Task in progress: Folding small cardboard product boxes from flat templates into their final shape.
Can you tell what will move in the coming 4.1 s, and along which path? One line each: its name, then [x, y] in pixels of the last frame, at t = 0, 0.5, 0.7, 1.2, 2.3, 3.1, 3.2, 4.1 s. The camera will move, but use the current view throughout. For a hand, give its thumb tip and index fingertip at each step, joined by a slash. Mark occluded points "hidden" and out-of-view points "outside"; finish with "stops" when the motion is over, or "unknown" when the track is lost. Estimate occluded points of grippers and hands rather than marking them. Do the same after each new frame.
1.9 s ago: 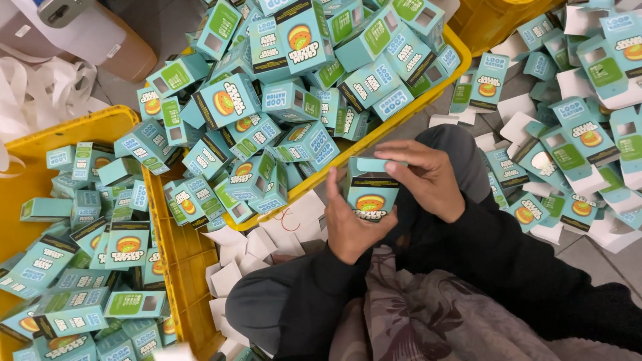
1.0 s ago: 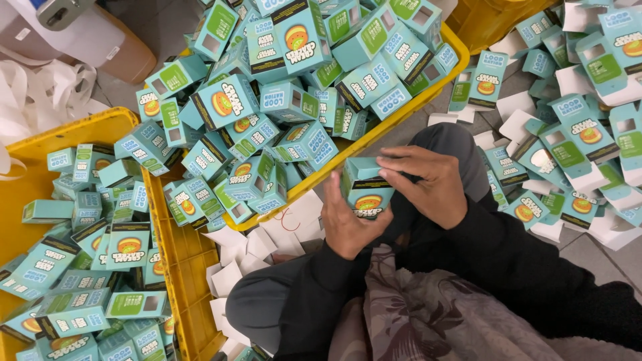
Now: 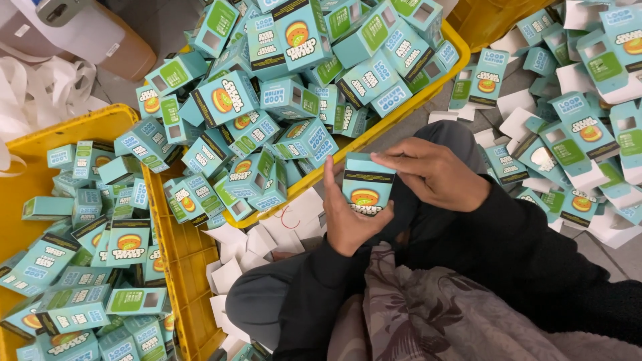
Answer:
teal cardboard product box: [368, 186] [369, 187] [371, 188] [373, 190] [366, 194] [360, 194] [358, 194] [360, 185]
left hand: [392, 204]/[328, 155] [401, 205]/[335, 155] [401, 206]/[340, 154] [403, 208]/[351, 164] [390, 210]/[339, 181] [397, 207]/[349, 169] [395, 201]/[348, 166] [343, 174]/[345, 161]
right hand: [398, 166]/[375, 152] [381, 183]/[372, 155] [383, 185]/[372, 160] [386, 188]/[371, 168] [384, 209]/[390, 202] [375, 165]/[344, 160] [379, 155]/[343, 161] [372, 147]/[353, 166]

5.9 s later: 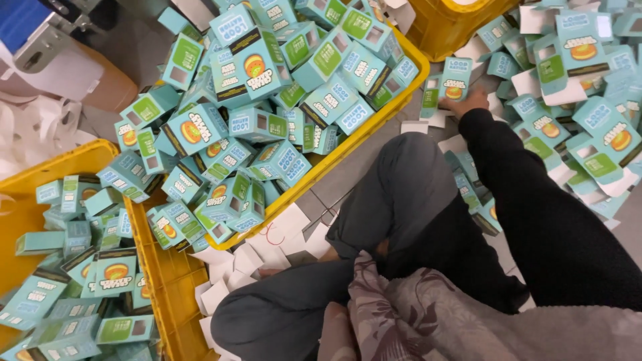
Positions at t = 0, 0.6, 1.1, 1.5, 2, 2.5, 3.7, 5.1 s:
teal cardboard product box: [447, 88] [460, 74] [350, 174] [335, 203] [330, 202] [332, 199] [333, 224] [324, 225]
right hand: [442, 103]/[470, 92] [471, 85]/[477, 81] [386, 168]/[378, 157] [363, 196]/[350, 203] [353, 202]/[350, 179] [374, 182]/[360, 144] [354, 197]/[362, 192] [357, 163]/[362, 147]

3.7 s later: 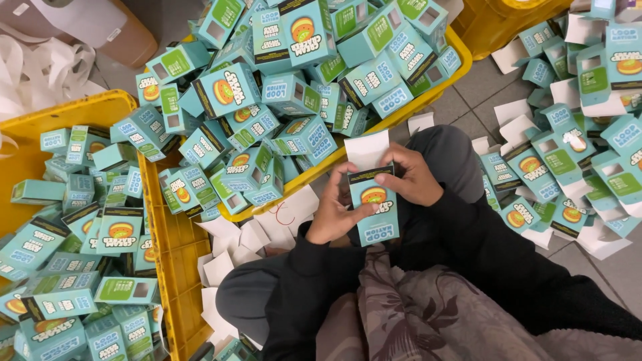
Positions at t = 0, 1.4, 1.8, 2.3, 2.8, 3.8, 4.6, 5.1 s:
teal cardboard product box: [373, 196] [370, 192] [368, 191] [369, 181] [358, 181] [356, 190] stops
left hand: [378, 208]/[357, 168] [398, 208]/[354, 167] [395, 206]/[352, 167] [387, 197]/[351, 171] [377, 192]/[333, 177] [384, 203]/[329, 164] [376, 200]/[332, 161] [375, 196]/[343, 176]
right hand: [375, 180]/[383, 176] [387, 144]/[397, 128] [391, 145]/[399, 137] [378, 177]/[374, 165] [381, 174]/[362, 159] [374, 175]/[364, 165] [354, 199]/[351, 150] [353, 197]/[350, 172]

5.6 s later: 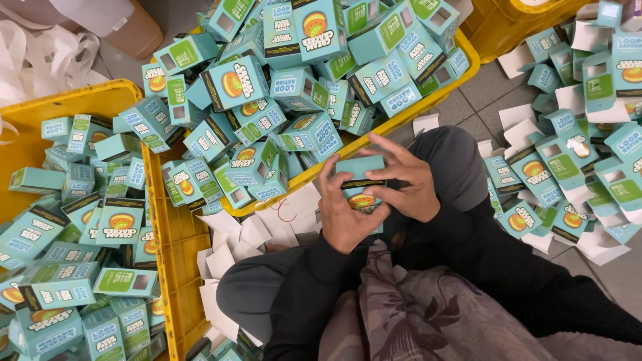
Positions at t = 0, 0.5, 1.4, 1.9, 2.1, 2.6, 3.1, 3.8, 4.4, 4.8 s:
teal cardboard product box: [361, 188] [366, 195] [366, 198] [354, 193] [349, 191] [356, 168] [232, 163] [272, 152] [321, 155] [372, 167]
white cardboard insert: hidden hidden hidden hidden hidden hidden hidden [343, 182] [441, 144] [445, 141]
left hand: [387, 195]/[346, 173] [385, 199]/[357, 174] [389, 199]/[347, 157] [354, 170]/[317, 145] [323, 162]/[318, 147] [378, 199]/[349, 158] [276, 162]/[224, 160] [304, 162]/[262, 150] [345, 170]/[310, 151] [384, 186]/[359, 159]
right hand: [362, 191]/[366, 174] [363, 187]/[348, 187] [375, 184]/[372, 170] [394, 156]/[389, 147] [368, 168]/[340, 163] [374, 186]/[360, 144] [330, 222]/[315, 209] [346, 185]/[343, 154] [458, 137]/[444, 139] [452, 155]/[452, 135]

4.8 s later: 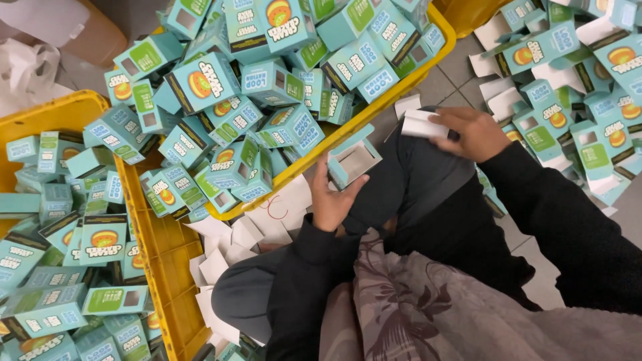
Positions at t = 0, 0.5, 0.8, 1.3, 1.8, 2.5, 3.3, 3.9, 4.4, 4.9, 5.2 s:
teal cardboard product box: [353, 159] [351, 165] [353, 163] [362, 167] [366, 170] [369, 180] [362, 175] stops
white cardboard insert: [425, 124] [386, 158] [375, 168] hidden hidden hidden hidden hidden hidden hidden hidden
left hand: [367, 177]/[339, 152] [368, 179]/[341, 152] [358, 173]/[342, 151] [359, 169]/[345, 161] [371, 172]/[352, 163] [400, 211]/[349, 166] [364, 177]/[340, 153] [392, 190]/[320, 143] stops
right hand: [434, 138]/[432, 118] [398, 169]/[386, 150] [384, 171]/[368, 170] [375, 172]/[372, 178] [382, 173]/[397, 197] [413, 199]/[412, 164] [370, 156]/[369, 118] [366, 148]/[362, 141] [372, 148]/[358, 141] [395, 147]/[359, 142] [388, 152]/[358, 142]

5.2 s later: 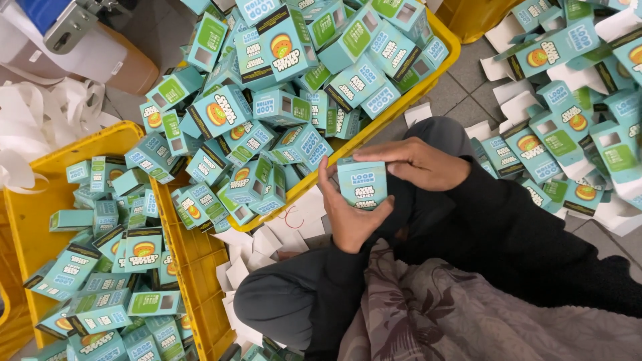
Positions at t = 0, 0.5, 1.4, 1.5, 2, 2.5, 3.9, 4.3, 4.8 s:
teal cardboard product box: [362, 183] [367, 184] [366, 186] [364, 183] [377, 186] [380, 186] [373, 180] [379, 182] [388, 185]
left hand: [393, 198]/[322, 157] [399, 197]/[347, 162] [399, 194]/[345, 166] [400, 192]/[336, 162] [402, 204]/[332, 156] [403, 204]/[334, 159] [403, 194]/[332, 152] [400, 198]/[347, 152] [402, 209]/[360, 152]
right hand: [386, 164]/[357, 155] [379, 172]/[358, 157] [375, 175]/[357, 164] [373, 173]/[356, 159] [373, 171]/[359, 163] [373, 178]/[359, 171] [376, 173]/[381, 155] [384, 172]/[384, 161] [401, 155]/[380, 149]

